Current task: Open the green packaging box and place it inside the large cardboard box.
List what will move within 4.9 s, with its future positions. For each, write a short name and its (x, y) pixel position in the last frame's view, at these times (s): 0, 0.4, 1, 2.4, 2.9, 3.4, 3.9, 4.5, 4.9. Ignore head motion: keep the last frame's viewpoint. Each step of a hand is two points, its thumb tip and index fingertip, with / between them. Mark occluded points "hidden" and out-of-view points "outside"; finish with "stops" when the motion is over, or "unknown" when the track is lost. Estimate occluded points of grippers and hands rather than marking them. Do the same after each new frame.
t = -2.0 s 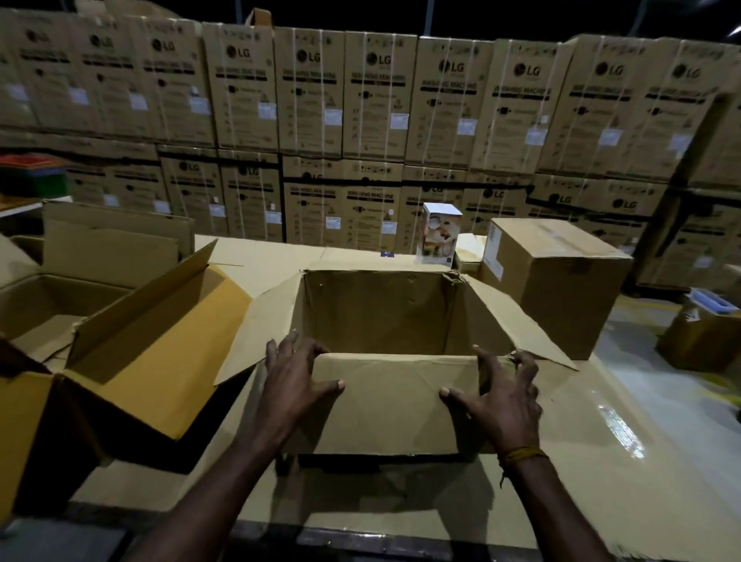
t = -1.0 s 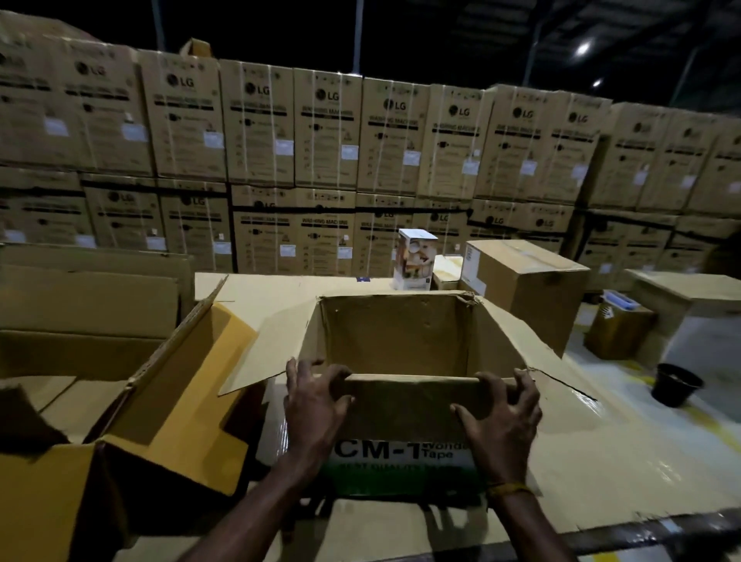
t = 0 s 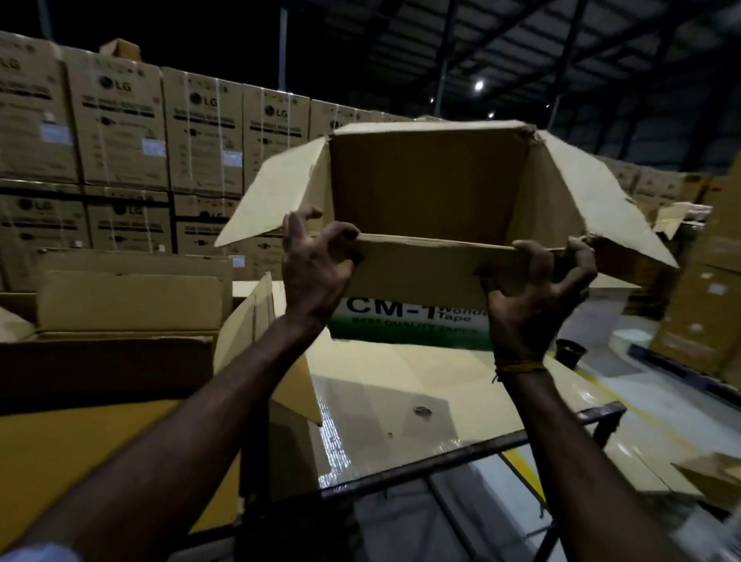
open cardboard box with green CM-1 tape print: (426, 243) (353, 205) (178, 227) (172, 306) (173, 324) (166, 329) (129, 332) (176, 317) (176, 317)
left hand: (351, 253)/(349, 231) (206, 213)/(197, 183) outside outside outside (7, 317)/(13, 310) (161, 327)/(174, 305) (375, 361)/(378, 339) (435, 394)/(436, 375)
right hand: (489, 270)/(520, 245) (374, 230)/(406, 197) (113, 222)/(122, 180) (68, 284)/(132, 282) (79, 312)/(148, 312) (71, 308)/(113, 295) (179, 311)/(194, 295) (390, 366)/(396, 349) (452, 399)/(455, 381)

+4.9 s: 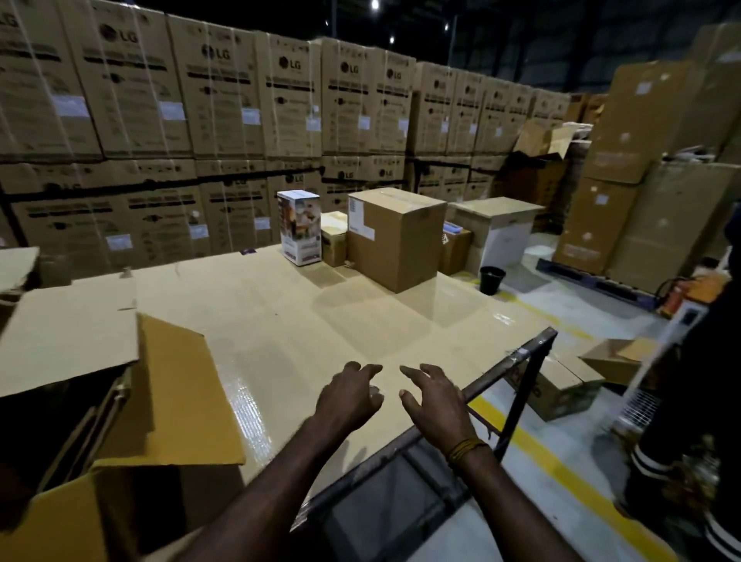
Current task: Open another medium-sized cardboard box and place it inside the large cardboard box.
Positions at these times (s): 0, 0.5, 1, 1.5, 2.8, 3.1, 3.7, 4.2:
medium brown cardboard box with white label: (396, 236) (396, 236) (396, 236) (396, 236) (418, 270) (417, 282) (392, 252) (399, 262)
left hand: (382, 390)/(380, 363) (413, 329)/(407, 306) (427, 285)/(418, 262) (422, 227)/(412, 206) (436, 237)/(422, 223) (418, 225)/(402, 203) (414, 281)/(405, 245) (416, 267)/(419, 247)
right hand: (403, 390)/(402, 365) (437, 339)/(438, 318) (439, 293)/(441, 274) (437, 233)/(445, 213) (457, 239)/(468, 215) (443, 229)/(458, 201) (439, 277)/(443, 236) (447, 265)/(450, 239)

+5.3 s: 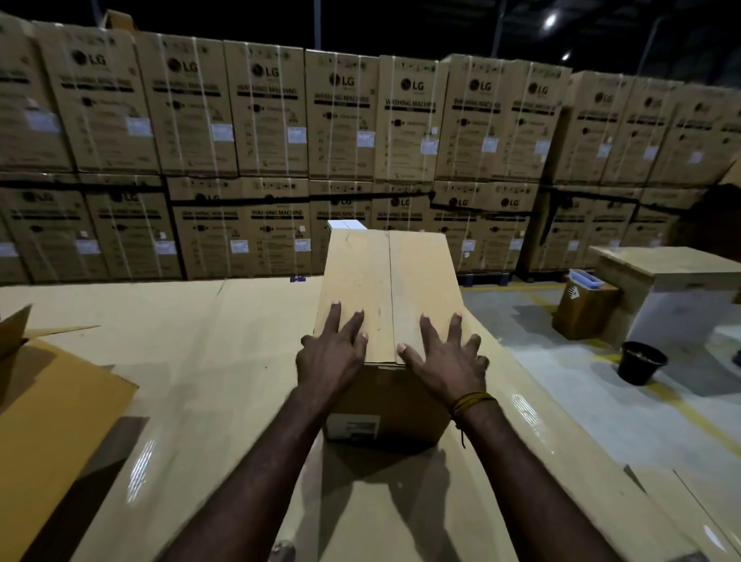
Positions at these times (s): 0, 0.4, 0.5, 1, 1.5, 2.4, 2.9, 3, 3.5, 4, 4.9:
medium brown cardboard box with white label: (388, 336) (383, 340) (377, 344) (347, 350) (370, 344) (373, 332) (372, 337) (371, 336) (352, 332) (343, 332) (354, 358)
left hand: (366, 331)/(357, 306) (369, 323)/(356, 303) (367, 321)/(354, 305) (357, 317)/(349, 332) (422, 302)/(417, 308) (362, 281)/(347, 248) (356, 285)/(343, 271) (355, 283)/(344, 272) (352, 304)/(348, 284) (342, 301)/(335, 244) (323, 389)/(324, 352)
right hand: (401, 346)/(425, 317) (389, 358)/(415, 310) (381, 357)/(404, 309) (350, 388)/(379, 312) (444, 360)/(436, 302) (386, 284)/(397, 260) (382, 286)/(397, 267) (383, 284)/(395, 268) (349, 308)/(366, 283) (350, 307)/(368, 250) (359, 409)/(362, 371)

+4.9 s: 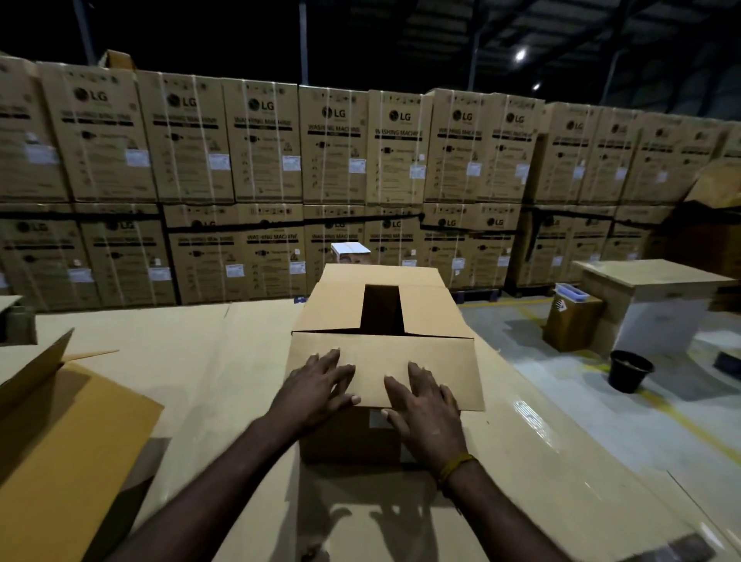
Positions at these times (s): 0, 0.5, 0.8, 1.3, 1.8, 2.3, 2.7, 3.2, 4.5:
medium brown cardboard box with white label: (382, 365) (381, 353) (376, 346) (377, 345) (381, 343) (390, 341) (395, 339) (388, 337) (375, 339)
left hand: (357, 394)/(353, 361) (364, 375)/(360, 328) (370, 365)/(364, 316) (403, 360)/(400, 312) (442, 352)/(445, 296) (463, 346)/(453, 314) (433, 354)/(420, 324) (367, 330)/(338, 306) (353, 357)/(333, 327)
right hand: (389, 411)/(388, 378) (381, 371)/(390, 336) (371, 364)/(373, 338) (403, 354)/(407, 321) (445, 334)/(471, 301) (461, 334)/(478, 320) (440, 340)/(449, 324) (420, 342)/(437, 321) (414, 350)/(437, 325)

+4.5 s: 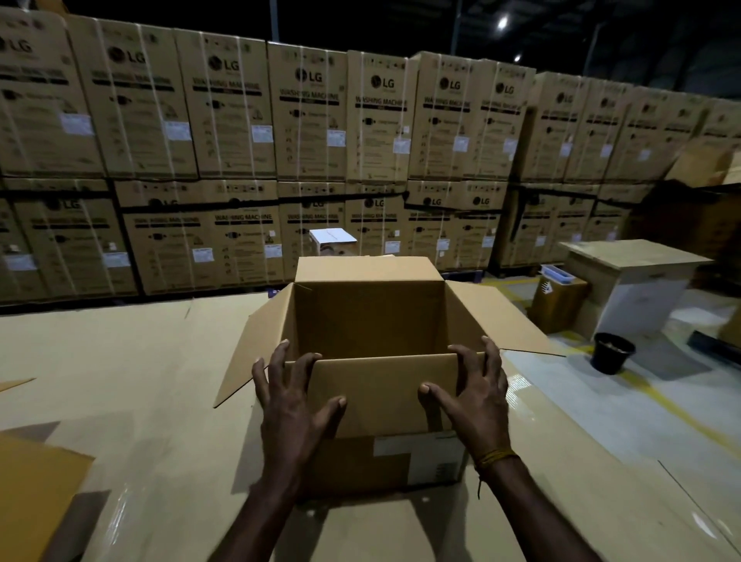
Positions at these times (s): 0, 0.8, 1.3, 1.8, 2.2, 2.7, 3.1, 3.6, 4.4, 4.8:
medium brown cardboard box with white label: (373, 371) (357, 370) (388, 432) (421, 534) outside outside outside hidden hidden hidden
left hand: (344, 397)/(316, 356) (344, 399)/(318, 361) (341, 432)/(322, 404) outside/(337, 518) outside outside outside outside unknown
right hand: (424, 383)/(452, 349) (424, 387)/(453, 351) (445, 447)/(484, 409) outside/(537, 521) outside outside outside unknown

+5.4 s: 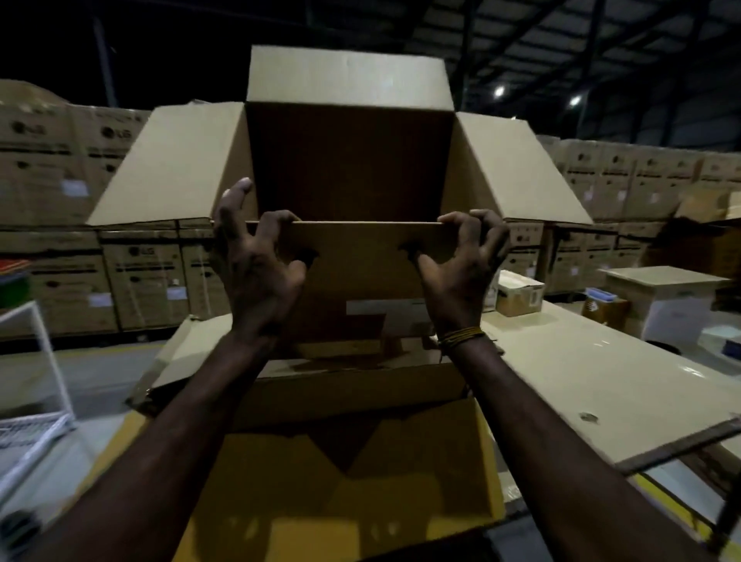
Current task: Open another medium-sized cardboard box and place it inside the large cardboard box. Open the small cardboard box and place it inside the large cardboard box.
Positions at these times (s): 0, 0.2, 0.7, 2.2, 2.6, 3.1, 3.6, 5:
medium brown cardboard box with white label: (353, 226) (325, 245) (331, 285) (350, 328) (404, 324) (404, 324) hidden hidden
left hand: (291, 257)/(281, 220) (280, 269)/(264, 233) (307, 291)/(293, 272) (459, 343)/(449, 327) (590, 372)/(576, 349) (636, 445)/(619, 423) (607, 397)/(597, 384) (549, 309)/(541, 296)
right hand: (408, 250)/(437, 223) (383, 258)/(412, 229) (376, 299)/(401, 272) (471, 353)/(465, 342) (594, 398)/(584, 380) (651, 447)/(637, 430) (614, 400)/(605, 391) (558, 308)/(555, 299)

